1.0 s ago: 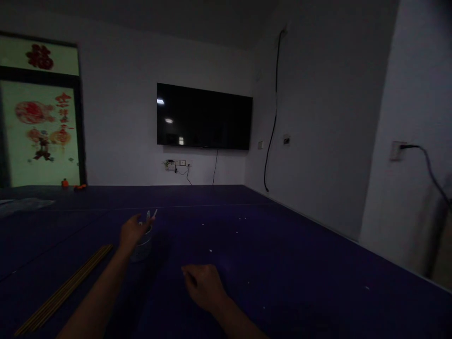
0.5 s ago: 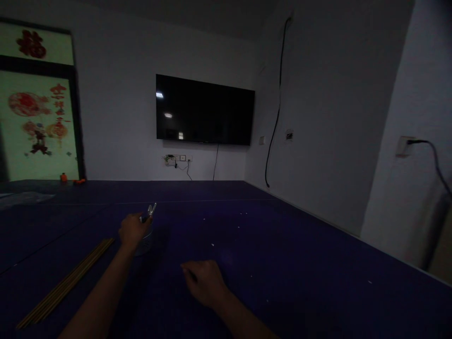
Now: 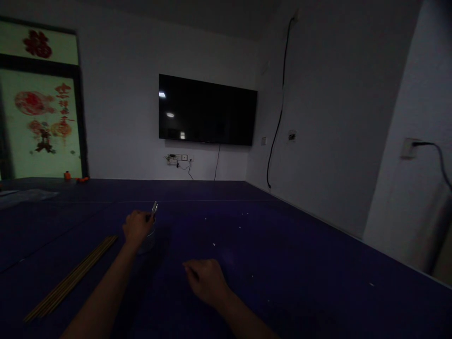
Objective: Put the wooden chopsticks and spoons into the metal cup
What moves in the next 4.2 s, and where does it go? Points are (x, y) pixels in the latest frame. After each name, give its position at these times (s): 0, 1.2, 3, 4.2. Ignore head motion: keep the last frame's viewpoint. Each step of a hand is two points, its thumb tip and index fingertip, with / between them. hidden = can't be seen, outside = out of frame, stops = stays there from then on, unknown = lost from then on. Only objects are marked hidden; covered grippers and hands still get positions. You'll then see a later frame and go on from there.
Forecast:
bunch of spoons: (151, 218) (151, 216) (104, 250) hidden
left hand: (152, 217)/(150, 216) (152, 219)/(152, 220) (110, 235)/(107, 237) unknown

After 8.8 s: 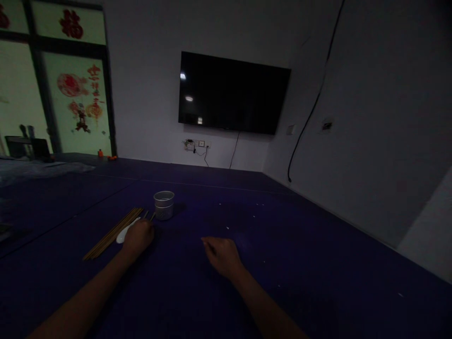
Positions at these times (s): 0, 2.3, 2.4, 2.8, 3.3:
bundle of wooden chopsticks: (114, 233) hidden hidden (120, 224) (120, 225)

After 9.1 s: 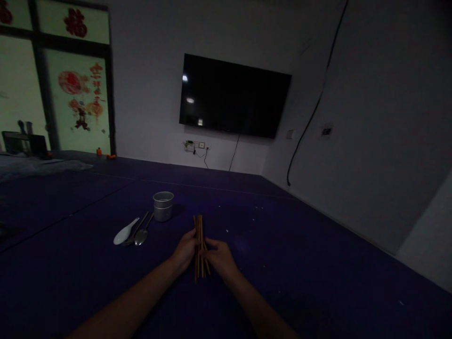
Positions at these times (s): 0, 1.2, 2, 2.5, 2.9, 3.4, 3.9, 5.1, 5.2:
right hand: (198, 252)/(199, 240) (203, 255)/(195, 259) (202, 255)/(193, 254) (202, 256)/(192, 251) (204, 253)/(193, 247) stops

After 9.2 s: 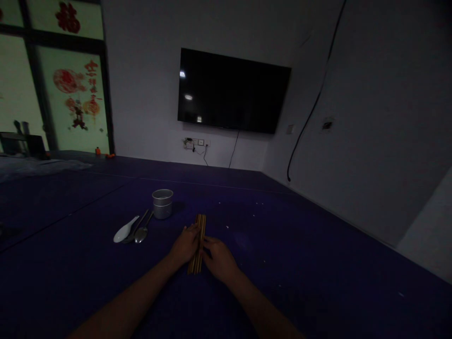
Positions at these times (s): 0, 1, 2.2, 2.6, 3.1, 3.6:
left hand: (197, 237)/(204, 230) (196, 236)/(196, 238) stops

